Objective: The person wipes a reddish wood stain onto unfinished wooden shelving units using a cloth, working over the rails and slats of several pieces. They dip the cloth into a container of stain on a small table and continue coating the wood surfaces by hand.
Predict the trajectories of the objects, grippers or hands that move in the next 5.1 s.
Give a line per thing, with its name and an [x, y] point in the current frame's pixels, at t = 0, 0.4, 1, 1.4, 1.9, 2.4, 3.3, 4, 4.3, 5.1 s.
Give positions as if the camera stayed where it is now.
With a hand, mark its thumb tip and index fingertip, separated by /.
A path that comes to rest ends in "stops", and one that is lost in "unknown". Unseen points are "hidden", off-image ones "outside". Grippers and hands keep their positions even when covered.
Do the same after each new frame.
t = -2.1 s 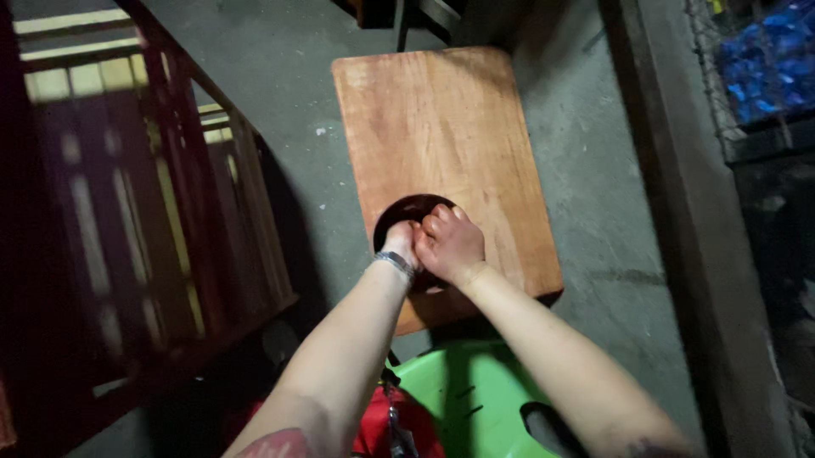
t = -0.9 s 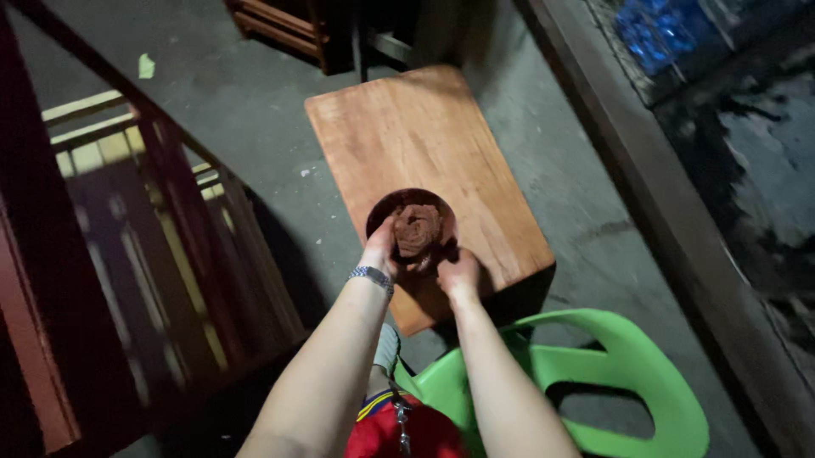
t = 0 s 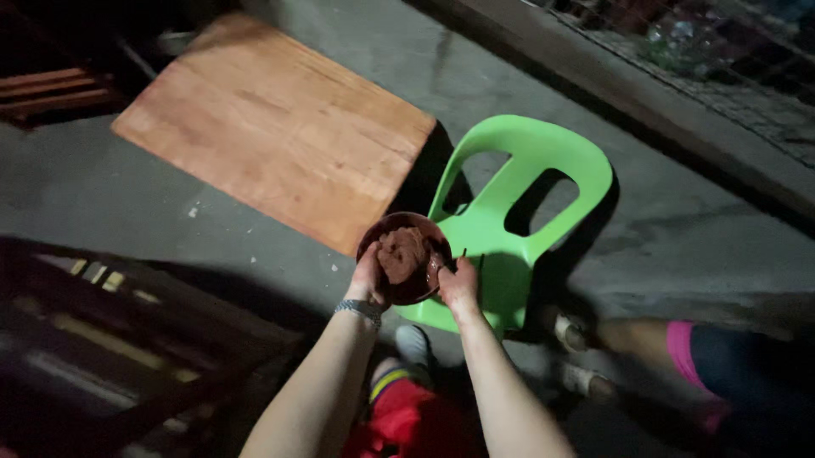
stain-soaked reddish-brown cloth: [402, 254] [456, 271] [466, 265] [468, 265] [466, 260] [371, 315] outside outside outside outside
round stain container: [404, 258] [449, 271] [466, 276] [480, 268] [474, 244] stops
left hand: [378, 239]/[404, 233] [437, 251]/[447, 247] [451, 255]/[446, 258] [454, 258]/[447, 258] [462, 263]/[453, 247] [308, 344]/[313, 323] outside outside outside outside
right hand: [440, 267]/[444, 271] [481, 291]/[487, 283] [487, 284]/[482, 285] [498, 269]/[500, 262] [481, 264]/[481, 250] [394, 286]/[362, 294] outside outside outside outside

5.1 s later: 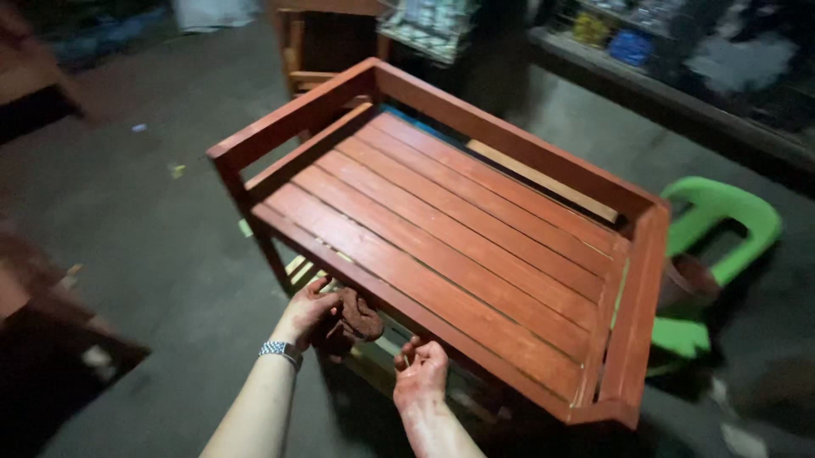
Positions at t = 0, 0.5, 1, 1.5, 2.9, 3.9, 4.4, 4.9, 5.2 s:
stain-soaked reddish-brown cloth: [353, 319] [398, 268] [438, 222] [458, 204] [486, 184] [474, 243] [451, 224] [408, 233] [404, 230]
partly stained three-tier wooden shelf: [439, 274] [439, 274] [476, 213] [480, 204] [499, 209] [468, 247] stops
left hand: [338, 297]/[339, 278] [391, 242]/[395, 235] [431, 196]/[438, 190] [452, 177]/[460, 175] [484, 162]/[489, 158] [467, 223]/[468, 215] [385, 231]/[388, 231] [338, 256]/[344, 257] [332, 263]/[340, 265]
right hand: [422, 348]/[426, 339] [510, 304]/[503, 298] [545, 258]/[540, 248] [564, 235]/[562, 226] [602, 209]/[585, 199] [491, 234]/[482, 236] [460, 222]/[462, 216] [378, 238]/[399, 225] [367, 238]/[381, 229]

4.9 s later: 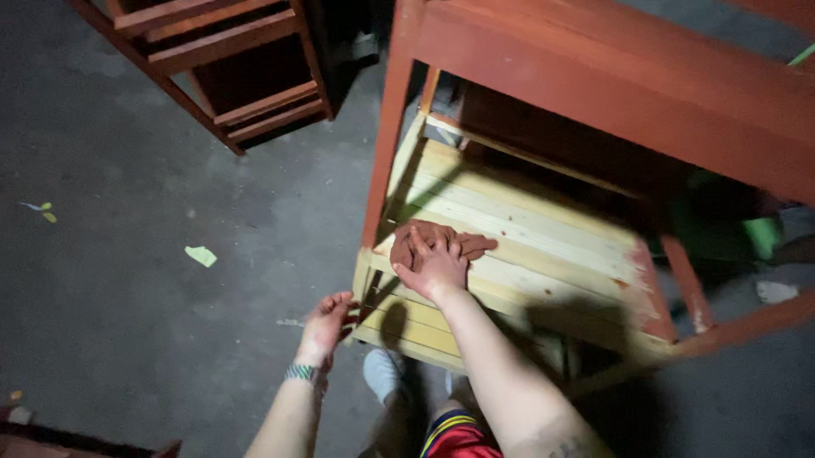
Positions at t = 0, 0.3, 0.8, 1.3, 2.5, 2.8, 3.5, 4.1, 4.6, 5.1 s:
stain-soaked reddish-brown cloth: [433, 243] [422, 235] [426, 237] [415, 236] [480, 269] [507, 278] [421, 248] [558, 306] [546, 301] [544, 308]
left hand: [345, 303]/[352, 297] [342, 318]/[351, 311] [347, 318]/[355, 313] [341, 335]/[348, 328] [365, 326]/[374, 320] [380, 315]/[389, 312] [351, 340]/[360, 336] [402, 316]/[409, 313] [410, 316]/[415, 316] [436, 319]/[443, 313]
right hand: [396, 269]/[413, 230] [376, 268]/[388, 240] [370, 269]/[382, 243] [384, 274]/[380, 248] [460, 301]/[475, 265] [498, 259]/[513, 249] [377, 279]/[392, 253] [516, 300]/[537, 290] [498, 316]/[518, 288] [495, 309]/[513, 292]

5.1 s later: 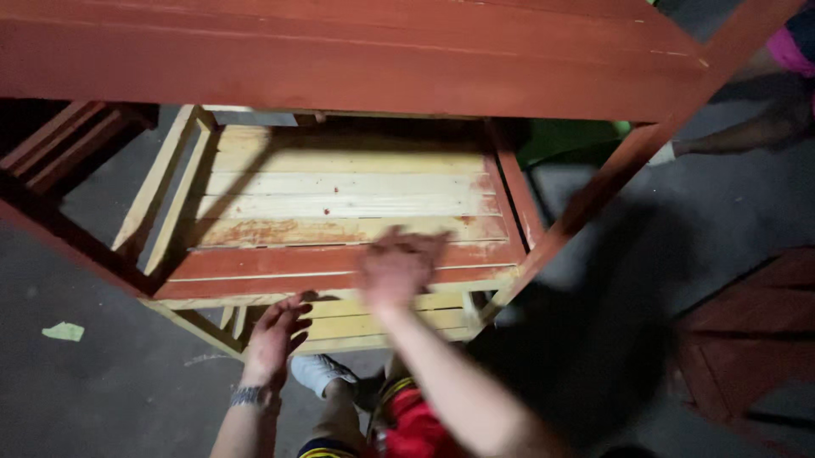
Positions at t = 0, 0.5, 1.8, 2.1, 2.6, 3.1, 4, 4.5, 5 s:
stain-soaked reddish-brown cloth: [404, 254] [492, 244] [485, 257] [488, 249] [484, 249] [479, 260] [495, 250] [503, 247] [492, 222]
left hand: [292, 309]/[302, 299] [280, 330]/[290, 323] [293, 326]/[304, 320] [322, 318]/[332, 312] [342, 298]/[349, 292] [379, 309]/[387, 306] [481, 229]/[481, 223] [497, 222]/[490, 222] [497, 195]/[479, 192]
right hand: [354, 275]/[370, 250] [453, 267]/[464, 246] [450, 294]/[467, 271] [464, 269]/[471, 248] [468, 263]/[473, 238] [466, 271]/[462, 255] [549, 252]/[546, 235] [531, 236]/[530, 226] [526, 229]/[526, 221]

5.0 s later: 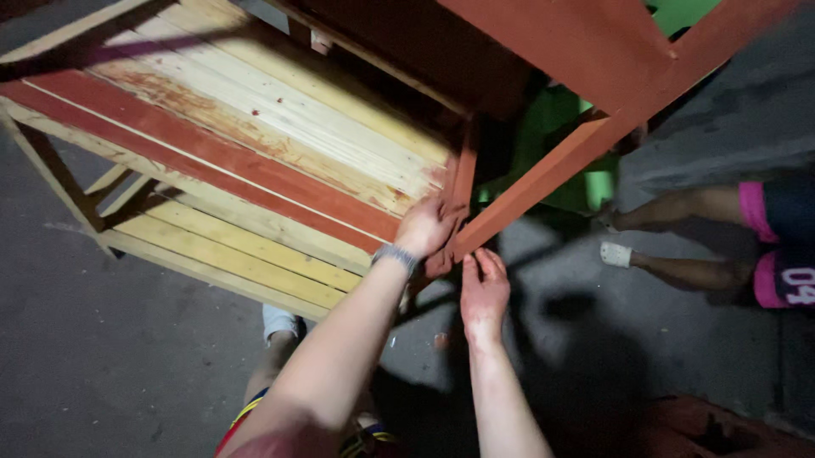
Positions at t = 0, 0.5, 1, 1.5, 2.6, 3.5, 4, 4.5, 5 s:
stain-soaked reddish-brown cloth: [442, 238] [422, 272] [440, 262] [423, 277] [385, 314] [347, 236] [234, 171] [380, 241] [274, 190]
left hand: [459, 212]/[444, 204] [430, 261]/[433, 245] [440, 233]/[438, 221] [426, 258]/[426, 250] [378, 299]/[393, 279] [266, 240]/[275, 232] [172, 218]/[181, 208] [312, 248]/[326, 245] [216, 232]/[228, 223]
right hand: [470, 257]/[474, 250] [469, 253]/[474, 246] [474, 270]/[472, 261] [465, 270]/[463, 260] [421, 293]/[409, 272] [358, 256]/[378, 210] [235, 202]/[213, 147] [402, 259]/[397, 215] [287, 203]/[280, 155]

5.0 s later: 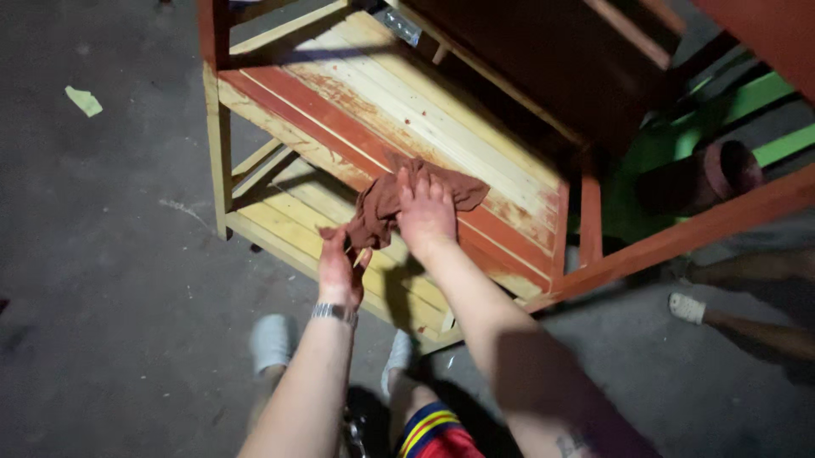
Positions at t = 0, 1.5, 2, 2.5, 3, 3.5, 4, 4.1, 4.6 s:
stain-soaked reddish-brown cloth: [397, 198] [467, 232] [489, 209] [451, 205] [597, 285] [515, 232] [635, 267] [628, 270] [621, 280]
left hand: [343, 230]/[351, 224] [373, 179]/[384, 170] [400, 149]/[394, 157] [405, 149]/[410, 149] [388, 145]/[394, 146] [389, 138]/[402, 141] [396, 138]/[404, 133] [406, 147]/[412, 142] [407, 183]/[419, 178]
right hand: [404, 212]/[408, 167] [424, 223]/[455, 218] [466, 222]/[481, 213] [433, 208]/[455, 207] [577, 283]/[606, 289] [500, 246]/[521, 239] [616, 271]/[649, 275] [603, 274]/[632, 276] [595, 283]/[622, 279]

